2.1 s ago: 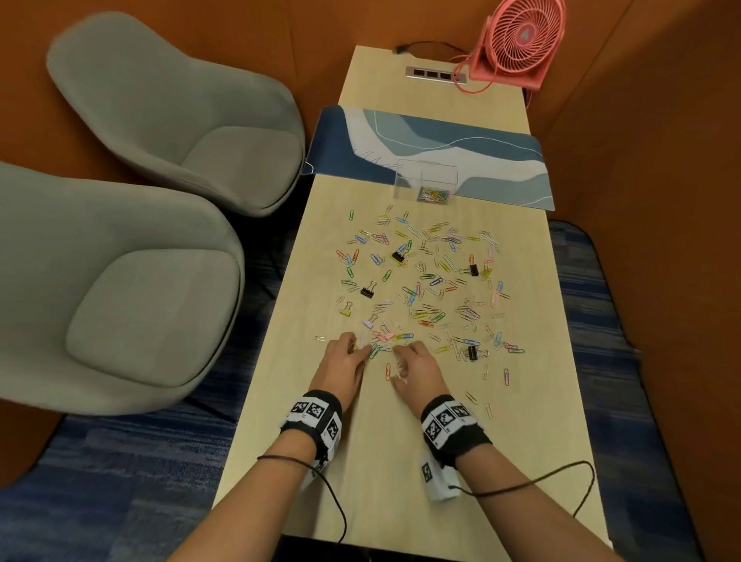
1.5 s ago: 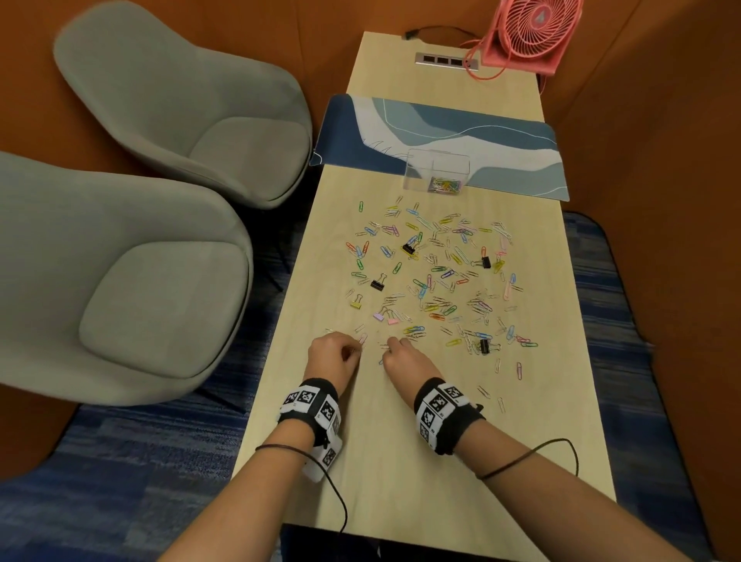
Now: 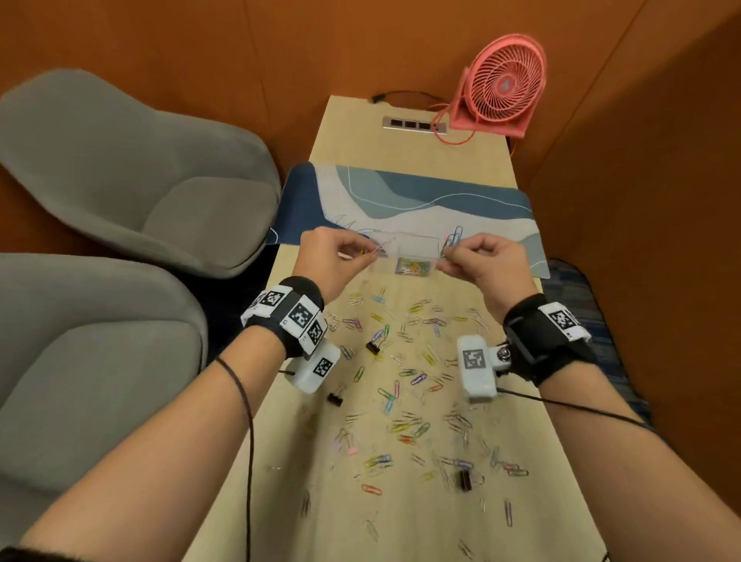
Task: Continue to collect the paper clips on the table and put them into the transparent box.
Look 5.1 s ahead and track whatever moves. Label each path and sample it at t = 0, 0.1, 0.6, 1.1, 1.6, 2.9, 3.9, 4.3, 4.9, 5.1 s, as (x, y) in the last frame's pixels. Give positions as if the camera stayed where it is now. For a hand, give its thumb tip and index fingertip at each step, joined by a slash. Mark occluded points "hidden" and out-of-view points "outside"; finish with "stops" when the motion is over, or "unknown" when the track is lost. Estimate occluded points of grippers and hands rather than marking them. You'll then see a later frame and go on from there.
bunch of blue and mixed paper clips: (452, 240) (458, 219) (453, 210) (437, 223) (416, 243) hidden hidden hidden hidden hidden
pale pink paper clip: (381, 247) (402, 227) (420, 241) hidden hidden hidden hidden hidden hidden hidden
left hand: (376, 255)/(375, 250) (394, 235)/(393, 229) (416, 246)/(417, 243) (413, 238)/(418, 233) (369, 269)/(378, 264) (299, 517)/(288, 467) (341, 507)/(343, 500) (331, 495)/(336, 495) (332, 478)/(332, 481) (334, 474)/(336, 473)
right hand: (448, 256)/(453, 252) (453, 233)/(459, 229) (448, 222)/(452, 219) (436, 236)/(439, 233) (420, 245)/(418, 246) (440, 547)/(447, 507) (386, 528)/(369, 497) (387, 515)/(375, 512) (392, 501)/(393, 497) (391, 500)/(392, 497)

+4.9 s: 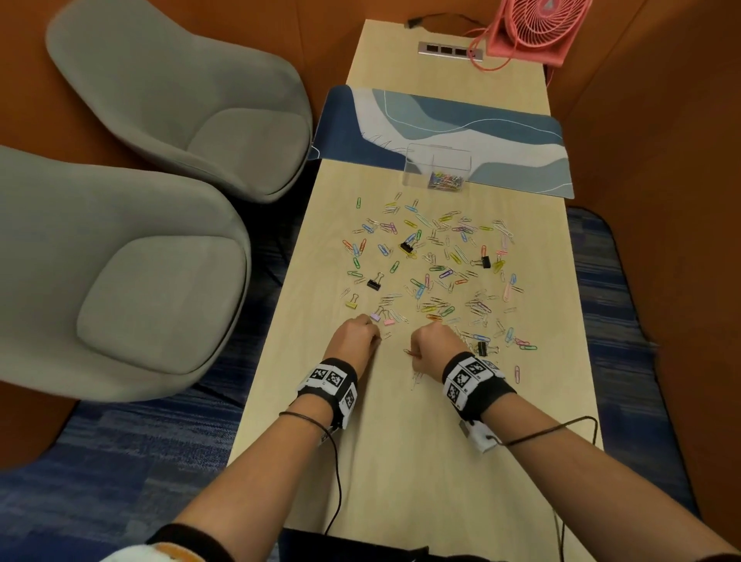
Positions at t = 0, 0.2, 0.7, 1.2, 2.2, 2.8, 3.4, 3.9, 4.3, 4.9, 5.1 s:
small bunch of colored paper clips: (410, 352) (415, 349) (465, 233) (492, 131) hidden hidden hidden hidden hidden hidden hidden
silver paper clip: hidden hidden (402, 253) (426, 136) hidden hidden hidden hidden hidden hidden hidden
yellow paper clips: hidden hidden hidden hidden hidden hidden hidden (453, 346) (453, 346) (443, 362) (451, 338)
small bunch of pale paper clips: hidden hidden hidden hidden hidden hidden hidden (417, 366) (428, 372) (403, 364) (394, 361)
left hand: (372, 341)/(372, 344) (374, 337)/(375, 338) (400, 253)/(399, 248) (445, 133)/(446, 131) (419, 167)/(429, 156) (357, 322)/(365, 321) (388, 367)/(397, 347) (413, 388)/(414, 351) (425, 369)/(429, 366) (388, 362)/(393, 358) (384, 366)/(389, 361)
right hand: (422, 358)/(421, 357) (420, 357)/(422, 355) (463, 232)/(467, 234) (487, 134)/(487, 140) (459, 153)/(460, 158) (446, 325)/(433, 322) (528, 389)/(515, 370) (491, 418)/(500, 392) (470, 384)/(461, 366) (422, 396)/(434, 364) (444, 431)/(431, 398)

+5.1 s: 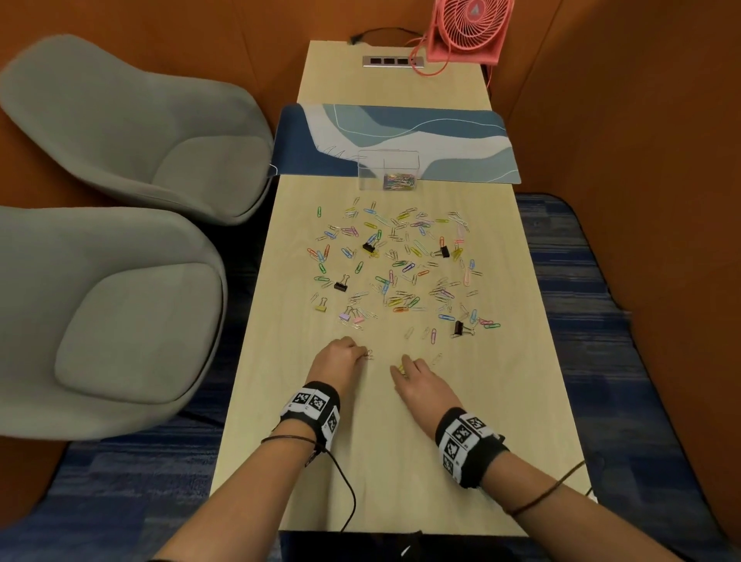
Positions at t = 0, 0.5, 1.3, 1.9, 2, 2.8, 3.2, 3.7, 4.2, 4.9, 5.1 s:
yellow paper clips: (416, 326) (428, 264) (448, 158) (429, 126) (426, 132) (396, 163) hidden hidden hidden hidden hidden
small bunch of pale paper clips: (367, 356) (366, 348) (374, 153) (398, 156) (404, 164) hidden hidden hidden hidden hidden hidden
left hand: (357, 362)/(362, 357) (353, 349)/(363, 347) (371, 156)/(372, 153) (401, 160)/(400, 155) (403, 161)/(399, 160) (373, 160)/(374, 162) (381, 208)/(382, 208) (383, 314)/(392, 289) (374, 367)/(395, 349) (393, 361)/(392, 342) (386, 357)/(385, 350)
right hand: (421, 415)/(407, 387) (412, 363)/(404, 365) (452, 159)/(452, 156) (430, 127)/(432, 126) (426, 135)/(429, 132) (398, 155)/(395, 159) (406, 172)/(404, 176) (426, 308)/(400, 297) (439, 361)/(428, 346) (422, 353)/(429, 338) (420, 348)/(413, 317)

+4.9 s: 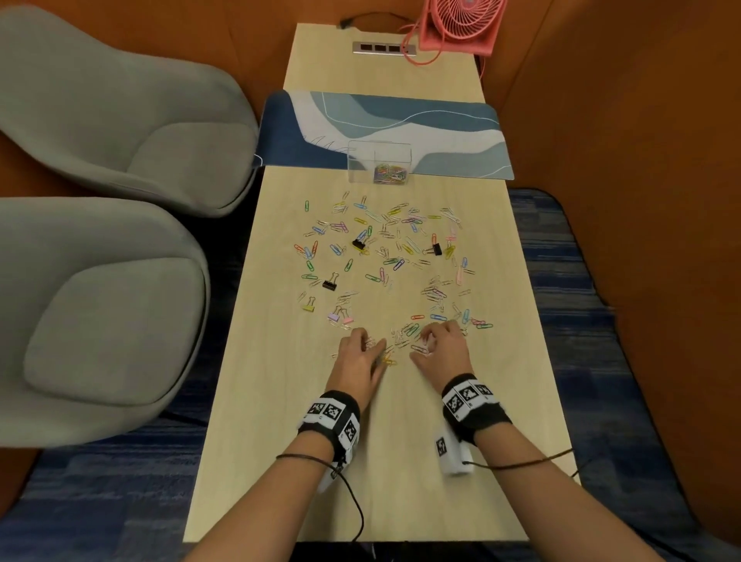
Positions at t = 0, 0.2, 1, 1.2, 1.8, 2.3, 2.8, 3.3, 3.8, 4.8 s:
orange paper clip: hidden hidden (368, 338) (367, 308) (373, 121) (396, 138) (399, 157) hidden hidden hidden
green and pink paper clips: (411, 330) (410, 329) (404, 325) (413, 310) (438, 127) (416, 118) (405, 130) (387, 158) hidden hidden
left hand: (384, 363)/(383, 343) (377, 358)/(376, 351) (359, 342)/(364, 346) (361, 316)/(364, 315) (364, 128)/(367, 127) (383, 138)/(388, 142) (392, 157)/(396, 156) (366, 150)/(371, 146) (369, 279)/(371, 275) (360, 359)/(348, 336)
right hand: (414, 355)/(421, 339) (412, 350)/(404, 317) (410, 331)/(404, 329) (417, 317)/(416, 308) (447, 133)/(446, 122) (420, 122)/(420, 116) (408, 133)/(405, 130) (396, 152)/(388, 154) (403, 265)/(395, 267) (403, 371)/(405, 343)

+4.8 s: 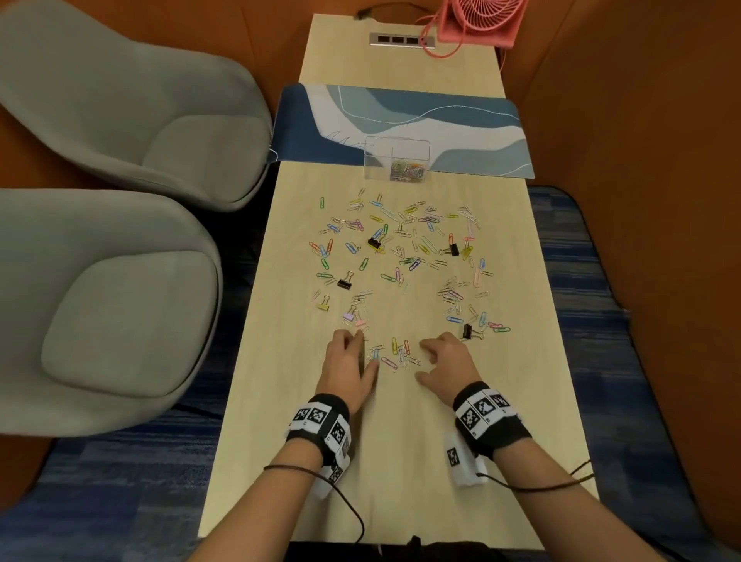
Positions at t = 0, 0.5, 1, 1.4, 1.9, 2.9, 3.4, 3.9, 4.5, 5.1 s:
black binder clip: (468, 331) (468, 331) (468, 331) (468, 331) (468, 331) (468, 331) (468, 331) (468, 331) (466, 335) (432, 329)
purple and silver paper clips: hidden hidden hidden hidden (416, 331) (442, 115) (413, 134) hidden hidden hidden
light blue paper clip: (376, 356) hidden hidden hidden hidden (405, 138) hidden hidden hidden hidden
left hand: (375, 361)/(363, 336) (371, 368)/(375, 364) (362, 354)/(372, 347) (360, 351)/(368, 349) (362, 342)/(369, 340) (406, 141)/(412, 136) (401, 146)/(406, 137) (383, 168)/(389, 163) (363, 320)/(364, 308) (345, 326)/(352, 321)
right hand: (418, 374)/(420, 345) (396, 371)/(394, 337) (406, 369)/(401, 368) (409, 341)/(402, 343) (416, 334)/(418, 330) (441, 120)/(441, 119) (418, 137)/(414, 137) (409, 146)/(410, 155) (461, 328)/(468, 321) (428, 334)/(423, 327)

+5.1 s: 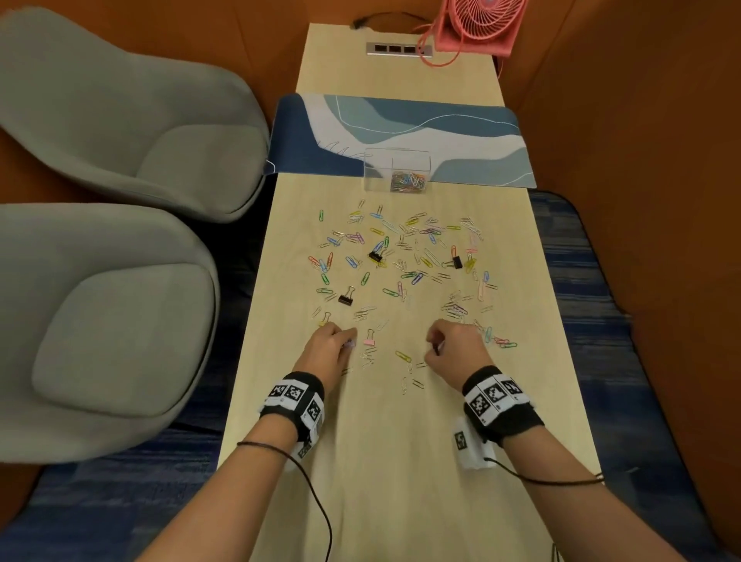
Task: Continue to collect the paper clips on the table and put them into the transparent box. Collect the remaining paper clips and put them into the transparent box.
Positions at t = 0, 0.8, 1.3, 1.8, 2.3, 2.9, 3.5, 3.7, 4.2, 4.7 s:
black binder clip: (437, 346) (308, 369) (308, 369) (308, 369) (308, 369) (308, 369) (308, 369) (308, 369) (308, 369) hidden
black binder clip: (345, 300) (345, 300) (345, 300) (344, 300) (323, 349) (323, 349) (323, 349) (323, 349) (323, 349) hidden
yellow binder clip: (325, 320) (325, 320) (313, 325) (286, 338) stops
purple binder clip: (348, 343) hidden hidden hidden hidden (288, 353) stops
pink binder clip: (369, 342) (359, 344) (352, 345) (309, 352) stops
left hand: (347, 345)/(354, 339) (301, 344)/(303, 325) (316, 327)/(321, 322) (291, 346)/(293, 333) (297, 315)/(308, 298) (369, 361)/(375, 337) (369, 373)/(373, 340) (385, 376)/(376, 337) (373, 358)/(374, 356) (376, 338)/(381, 338)
right hand: (433, 352)/(428, 346) (354, 337)/(358, 328) (354, 349)/(347, 345) (336, 308)/(336, 296) (337, 338)/(330, 329) (417, 372)/(420, 376) (418, 375)/(421, 365) (400, 394)/(422, 348) (416, 413)/(402, 379) (411, 349)/(404, 353)

